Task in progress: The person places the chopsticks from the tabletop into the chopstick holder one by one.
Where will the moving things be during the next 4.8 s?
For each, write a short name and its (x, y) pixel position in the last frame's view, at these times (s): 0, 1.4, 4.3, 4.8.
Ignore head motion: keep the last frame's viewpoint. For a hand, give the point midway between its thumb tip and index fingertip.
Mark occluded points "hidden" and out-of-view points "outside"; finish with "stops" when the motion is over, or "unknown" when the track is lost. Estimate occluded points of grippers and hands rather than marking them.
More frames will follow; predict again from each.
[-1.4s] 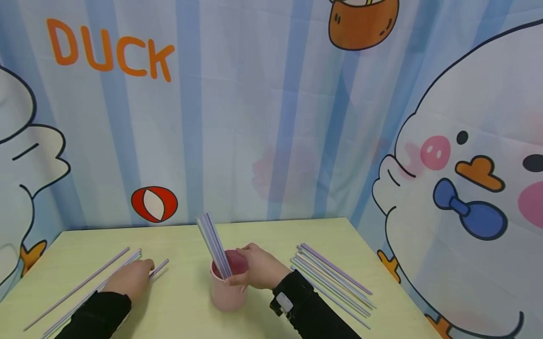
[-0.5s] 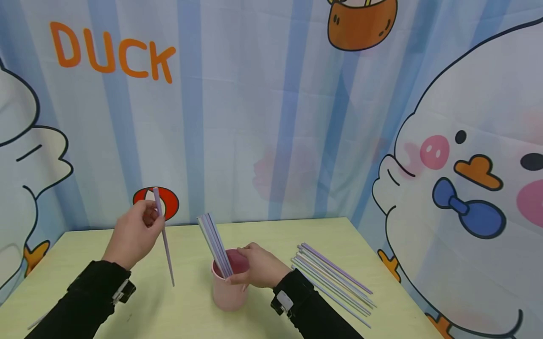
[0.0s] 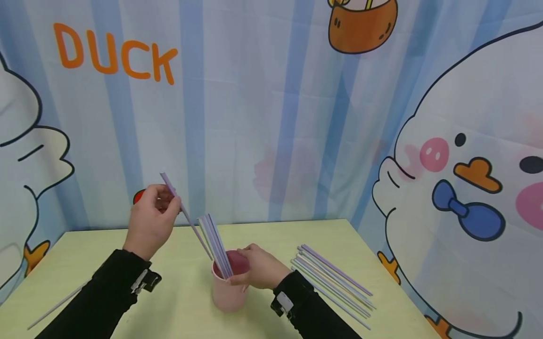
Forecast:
purple chopstick: (187, 217) (214, 254) hidden hidden
pale green chopstick: hidden (98, 294) hidden (129, 302)
left hand: (184, 194) (212, 235) unknown

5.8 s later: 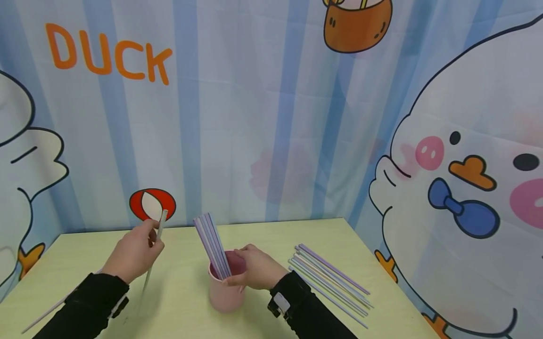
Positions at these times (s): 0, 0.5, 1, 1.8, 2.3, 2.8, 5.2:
pale green chopstick: (153, 256) (168, 229) (181, 222) (201, 246) (207, 256) stops
left hand: (168, 231) (169, 204) (178, 200) (200, 226) (206, 235) (209, 239) unknown

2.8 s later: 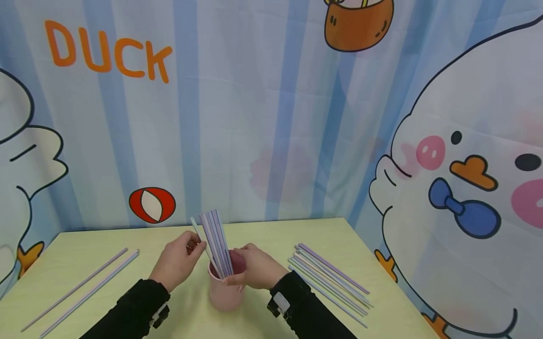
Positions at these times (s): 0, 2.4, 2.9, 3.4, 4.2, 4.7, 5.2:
light blue chopstick: (91, 295) hidden hidden (113, 296) (149, 246) (166, 225) (185, 222)

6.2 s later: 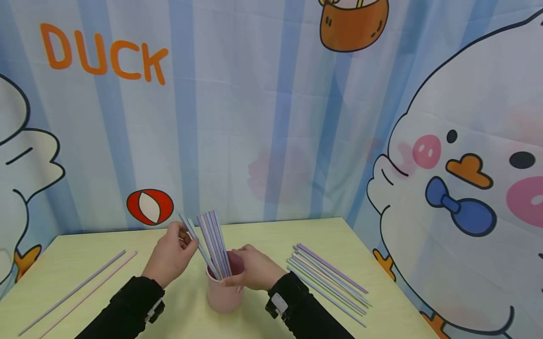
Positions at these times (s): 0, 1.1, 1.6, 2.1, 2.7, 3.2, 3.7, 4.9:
pink chopstick: (88, 295) (88, 295) (88, 295) (88, 294) (93, 300) (102, 303) (126, 282) (167, 219)
left hand: (199, 231) (202, 244) (157, 254) (127, 270) (126, 271) (136, 271) (150, 250) (162, 196)

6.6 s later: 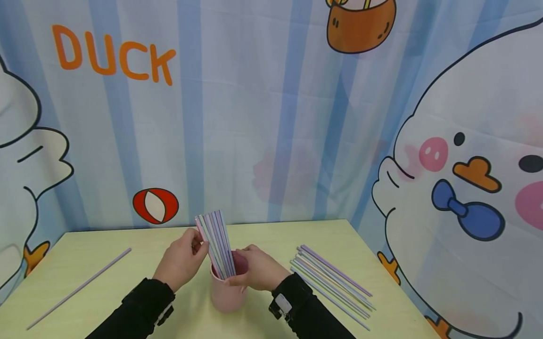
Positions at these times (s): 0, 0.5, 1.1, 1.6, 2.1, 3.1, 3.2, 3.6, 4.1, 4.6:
purple chopstick: (79, 288) (79, 288) (79, 288) hidden hidden (136, 288) (138, 286) (150, 256) (170, 224) (189, 218)
left hand: (211, 237) (198, 241) (130, 255) unknown

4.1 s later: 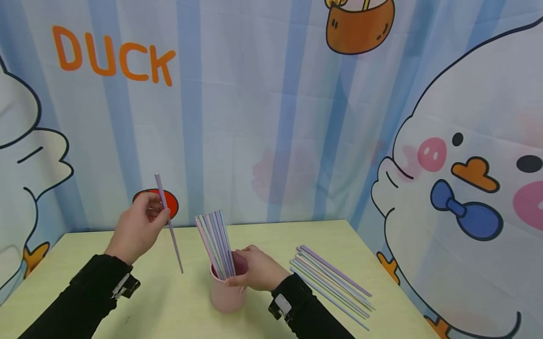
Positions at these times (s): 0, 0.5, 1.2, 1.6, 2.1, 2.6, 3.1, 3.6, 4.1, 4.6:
purple chopstick: (170, 224) (189, 218) (204, 245) (210, 255) hidden hidden hidden hidden hidden hidden
light blue chopstick: (330, 299) (330, 299) (330, 299) (330, 299) (330, 299) (330, 299) (326, 298) (323, 296) (321, 296) (302, 276)
left hand: (173, 204) (191, 202) (205, 229) (211, 242) (227, 255) (235, 255) stops
right hand: (231, 260) (230, 261) (230, 261) (230, 261) (228, 261) (240, 247) (264, 250) (299, 271) (301, 272) (285, 252)

